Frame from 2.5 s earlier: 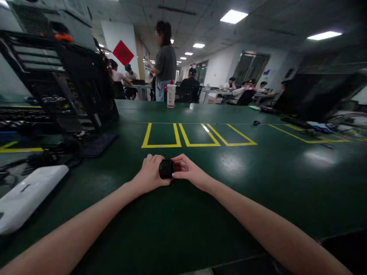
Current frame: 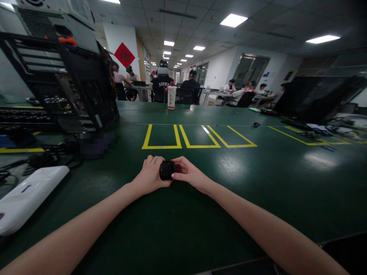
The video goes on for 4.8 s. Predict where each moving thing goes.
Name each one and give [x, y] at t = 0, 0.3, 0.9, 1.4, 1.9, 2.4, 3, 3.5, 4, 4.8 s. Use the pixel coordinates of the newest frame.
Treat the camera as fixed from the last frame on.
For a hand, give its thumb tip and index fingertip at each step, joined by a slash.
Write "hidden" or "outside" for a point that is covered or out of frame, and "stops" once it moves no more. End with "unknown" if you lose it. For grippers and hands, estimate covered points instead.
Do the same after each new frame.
small black screw-on piece: hidden hidden hidden hidden [174, 165] [174, 165] [175, 166] [182, 160] [175, 168] hidden
left hand: [170, 180]/[166, 165] [171, 180]/[166, 165] [171, 180]/[167, 165] [171, 180]/[167, 165] [172, 180]/[166, 165] [171, 180]/[167, 165] [171, 180]/[166, 165] [172, 180]/[167, 165] [172, 180]/[168, 163] [174, 188]/[174, 152]
right hand: [173, 177]/[172, 163] [174, 171]/[172, 164] [174, 170]/[172, 162] [173, 170]/[172, 162] [175, 169]/[173, 162] [174, 170]/[174, 163] [174, 171]/[174, 163] [180, 165]/[182, 158] [171, 175]/[168, 161] [170, 179]/[166, 162]

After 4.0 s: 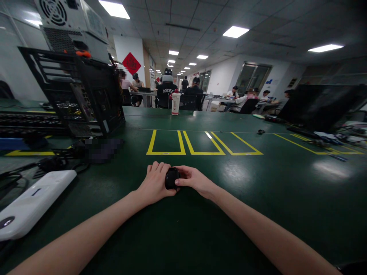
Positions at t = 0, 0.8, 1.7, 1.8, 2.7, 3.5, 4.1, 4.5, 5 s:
left hand: [176, 188]/[172, 170] [178, 196]/[179, 160] [177, 194]/[183, 171] [176, 194]/[183, 173] [177, 194]/[178, 171] stops
right hand: [175, 183]/[173, 168] [175, 187]/[171, 169] [174, 187]/[175, 171] [175, 187]/[177, 172] [178, 183]/[179, 176] [176, 179]/[175, 173] [176, 180]/[176, 173] stops

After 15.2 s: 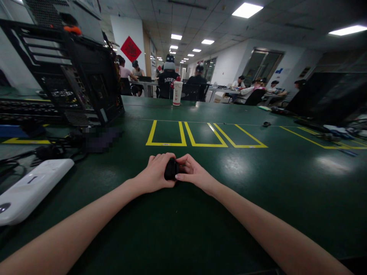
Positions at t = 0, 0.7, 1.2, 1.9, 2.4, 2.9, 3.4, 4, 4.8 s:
black boxy device body: [170, 170] [171, 170] [170, 170] [171, 170] [170, 170] [171, 170] [170, 170] [171, 169] [176, 151]
left hand: [176, 181]/[178, 161] [176, 181]/[179, 161] [176, 181]/[179, 161] [177, 181]/[178, 161] [176, 181]/[178, 161] [176, 181]/[178, 161] [176, 181]/[178, 161] [176, 180]/[178, 160] [179, 160]/[181, 144]
right hand: [177, 177]/[178, 163] [178, 172]/[178, 164] [178, 173]/[178, 164] [178, 171]/[177, 162] [178, 171]/[177, 163] [177, 173]/[178, 164] [178, 176]/[178, 164] [178, 173]/[178, 163] [183, 154]/[181, 149]

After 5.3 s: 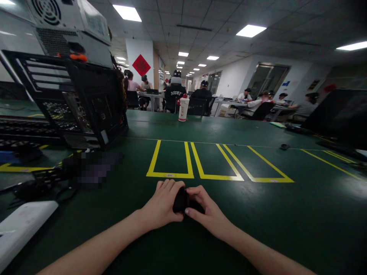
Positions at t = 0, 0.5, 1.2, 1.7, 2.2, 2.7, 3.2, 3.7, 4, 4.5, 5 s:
right hand: [188, 212]/[187, 195] [189, 213]/[187, 197] [190, 208]/[187, 191] [190, 208]/[187, 191] [190, 209]/[187, 192] [190, 209]/[187, 193] [190, 209]/[189, 191] [185, 210]/[185, 196] [188, 204]/[185, 197] stops

